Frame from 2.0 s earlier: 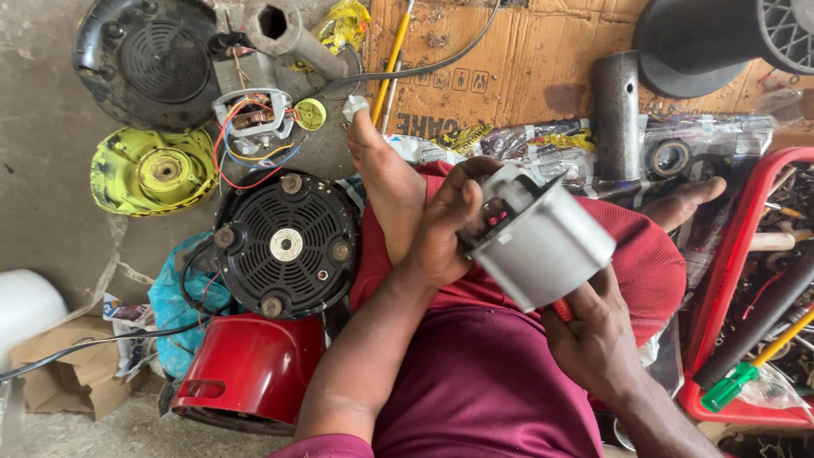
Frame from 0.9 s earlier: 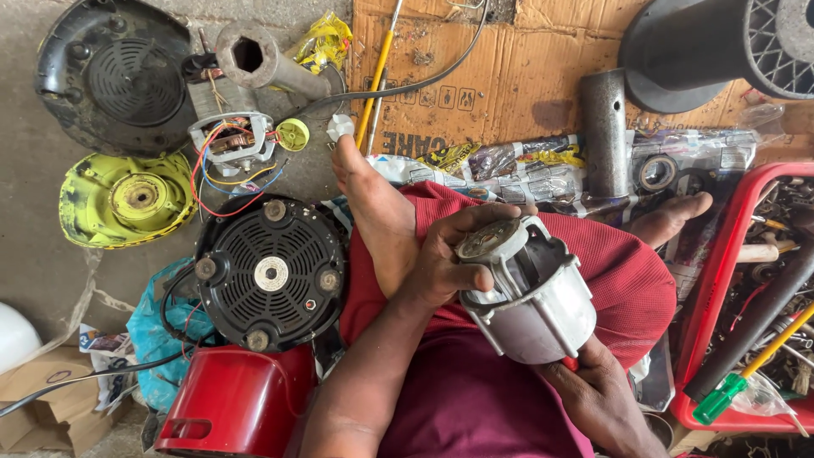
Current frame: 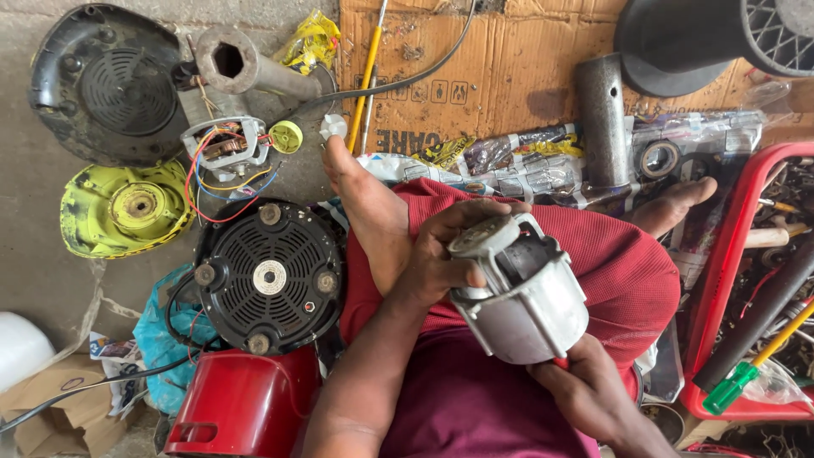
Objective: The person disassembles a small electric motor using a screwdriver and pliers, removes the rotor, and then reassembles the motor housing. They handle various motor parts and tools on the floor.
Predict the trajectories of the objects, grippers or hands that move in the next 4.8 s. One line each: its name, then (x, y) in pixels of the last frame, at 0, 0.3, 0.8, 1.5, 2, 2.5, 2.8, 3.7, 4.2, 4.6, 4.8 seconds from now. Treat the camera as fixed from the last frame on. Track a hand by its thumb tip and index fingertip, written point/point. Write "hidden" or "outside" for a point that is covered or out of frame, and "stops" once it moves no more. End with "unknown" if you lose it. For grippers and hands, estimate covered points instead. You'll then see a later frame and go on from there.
silver motor housing: (519, 289) (523, 292) (528, 295) (534, 299) (526, 300) (528, 293) (530, 298) (532, 298) (537, 304) (545, 301) (544, 300)
red-handled pliers: (560, 363) (568, 365) (571, 367) (557, 378) (568, 364) (544, 373) (560, 364) (560, 373) (549, 380) (545, 380) (553, 375)
left hand: (477, 283)/(499, 209) (487, 284)/(496, 222) (491, 290)/(503, 231) (498, 286)/(506, 241) (490, 285)/(502, 236) (492, 281)/(502, 233) (491, 282)/(502, 235) (488, 280)/(501, 233) (497, 288)/(510, 241) stops
right hand: (537, 369)/(522, 350) (542, 373)/(530, 349) (543, 369)/(529, 341) (538, 368)/(517, 355) (540, 373)/(530, 368) (549, 377)/(523, 350) (534, 366)/(520, 341) (539, 374)/(532, 334) (525, 364)/(538, 330) (532, 366)/(517, 349) (530, 368)/(514, 362)

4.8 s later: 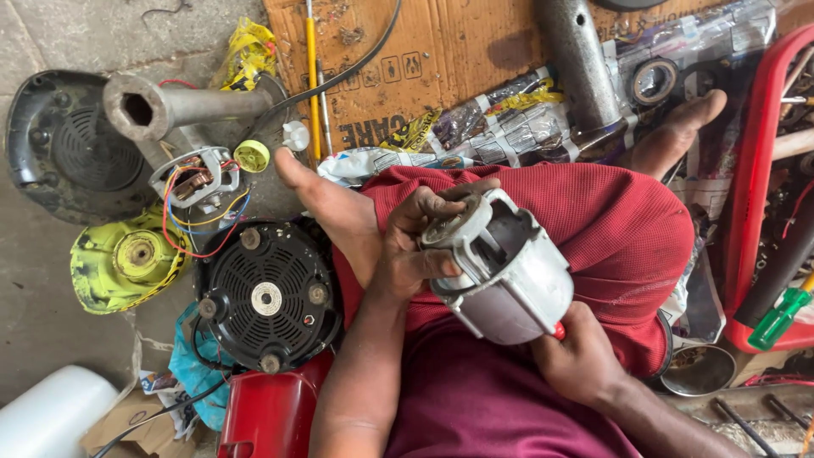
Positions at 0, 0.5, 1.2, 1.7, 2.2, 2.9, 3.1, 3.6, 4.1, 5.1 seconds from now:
silver motor housing: (500, 268) (510, 244) (504, 226) (502, 233) (509, 237) (553, 251) (549, 252) (540, 252) (534, 238) (530, 237)
red-handled pliers: (557, 331) (561, 299) (561, 290) (567, 294) (564, 301) (558, 312) (556, 314) (552, 321) (558, 316) (570, 306)
left hand: (452, 270)/(458, 212) (461, 242)/(464, 184) (493, 257)/(467, 176) (502, 261)/(479, 181) (514, 271)/(480, 185) (533, 297)/(508, 203) (526, 294)/(509, 202) (513, 294)/(499, 203) (507, 288)/(488, 196) (522, 270)/(482, 195)
right hand: (532, 328)/(515, 326) (535, 302)/(527, 301) (532, 292)/(536, 275) (540, 290)/(539, 281) (537, 294)/(540, 273) (544, 310)/(546, 270) (545, 314)/(549, 271) (543, 323)/(528, 296) (555, 304)/(536, 281) (555, 307)/(542, 268)

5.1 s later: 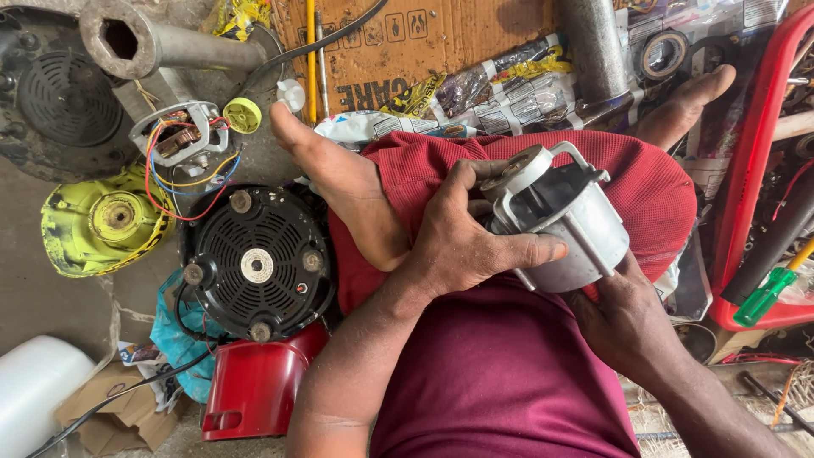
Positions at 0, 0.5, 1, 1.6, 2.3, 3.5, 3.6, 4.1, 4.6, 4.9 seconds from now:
silver motor housing: (560, 218) (558, 218) (563, 222) (559, 231) (549, 239) (571, 227) (571, 228) (559, 233) (557, 231) (549, 239)
red-handled pliers: (589, 291) (587, 295) (592, 299) (597, 305) hidden (564, 311) (568, 311) (583, 311) hidden hidden
left hand: (551, 254)/(506, 168) (552, 256)/(508, 169) (548, 270)/(518, 179) (527, 276)/(511, 184) (520, 287)/(512, 187) (554, 273)/(528, 182) (546, 276)/(525, 183) (526, 281)/(518, 180) (532, 278)/(518, 183) (524, 288)/(513, 190)
right hand: (572, 292)/(561, 251) (567, 293)/(556, 257) (560, 297)/(571, 246) (574, 307)/(582, 260) (572, 303)/(554, 275) (556, 304)/(553, 276) (558, 301)/(551, 275) (557, 319)/(542, 300) (558, 311)/(540, 277) (554, 306)/(534, 278)

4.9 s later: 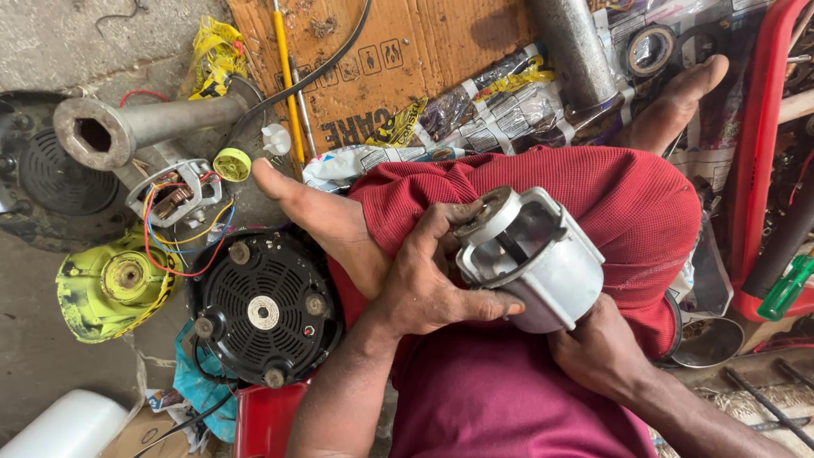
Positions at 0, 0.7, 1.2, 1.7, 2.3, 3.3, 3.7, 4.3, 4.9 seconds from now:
silver motor housing: (530, 260) (517, 251) (518, 271) (536, 314) (507, 316) (477, 289) (520, 270) (739, 437) outside
red-handled pliers: hidden hidden hidden (574, 305) (583, 304) (554, 321) (605, 316) (645, 321) (645, 321)
left hand: (511, 314)/(490, 212) (507, 315)/(482, 211) (503, 303)/(482, 203) (513, 303)/(489, 206) (499, 305)/(484, 207) (485, 297)/(469, 196) (486, 268)/(470, 187) (558, 350)/(558, 220) (644, 356)/(625, 214)
right hand: (553, 317)/(530, 291) (560, 318)/(533, 284) (543, 300)/(529, 286) (543, 316)/(543, 315) (557, 323)/(557, 325) (552, 325)/(529, 317) (620, 363)/(601, 351) (781, 381)/(706, 260) (754, 384)/(705, 255)

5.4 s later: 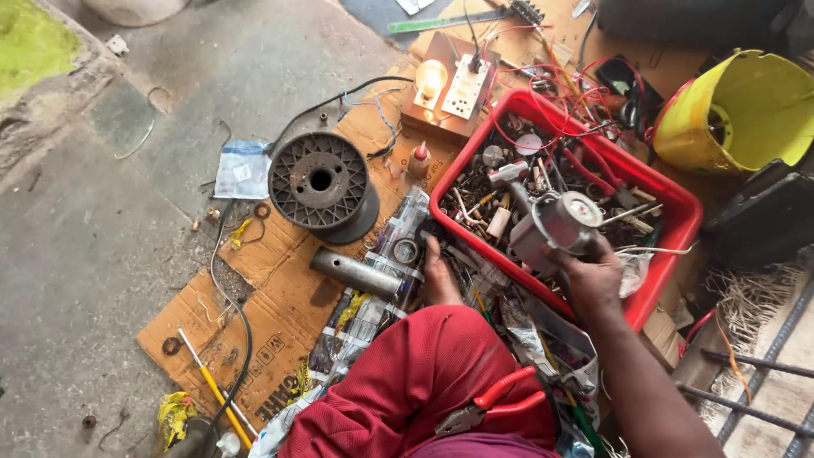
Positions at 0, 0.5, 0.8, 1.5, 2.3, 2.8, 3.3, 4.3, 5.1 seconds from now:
silver motor housing: (556, 232) (534, 230) (559, 209) (545, 202) (530, 193) stops
dark grey plastic spool: (324, 187) (324, 187) (324, 187) (324, 187) (320, 198) (224, 270) (273, 286) (324, 273) (324, 273)
left hand: (289, 424)/(285, 420) (302, 419)/(301, 418) outside outside outside outside outside outside outside
right hand: (551, 248)/(567, 228) (529, 260)/(540, 241) (553, 249)/(570, 227) (293, 417)/(315, 391) (366, 199)/(360, 181) (298, 289)/(281, 275) (303, 299)/(293, 290) (409, 232)/(398, 232) (395, 244)/(387, 248)

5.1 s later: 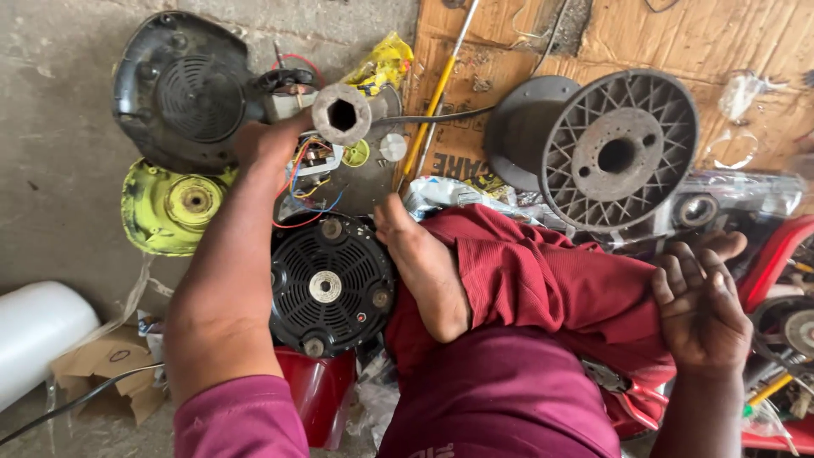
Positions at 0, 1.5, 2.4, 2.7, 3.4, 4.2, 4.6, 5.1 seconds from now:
dark grey plastic spool: (594, 146) (551, 227) (646, 295) stops
electric motor with coloured wires: (300, 125) (336, 376) (648, 268) (657, 273) (610, 262) (625, 219) (634, 208) (631, 208)
left hand: (315, 115)/(292, 129) outside/(318, 364) (687, 328)/(711, 250) (676, 331)/(691, 259) (625, 310)/(613, 252) (674, 284)/(652, 202) (664, 270)/(656, 197) (656, 274)/(628, 183)
right hand: (722, 278)/(707, 263) (591, 281)/(586, 261) (691, 414)/(680, 370) (705, 416)/(691, 369) (685, 403)/(675, 361) (537, 389)/(580, 307) (549, 432)/(545, 358) (599, 342)/(601, 286)

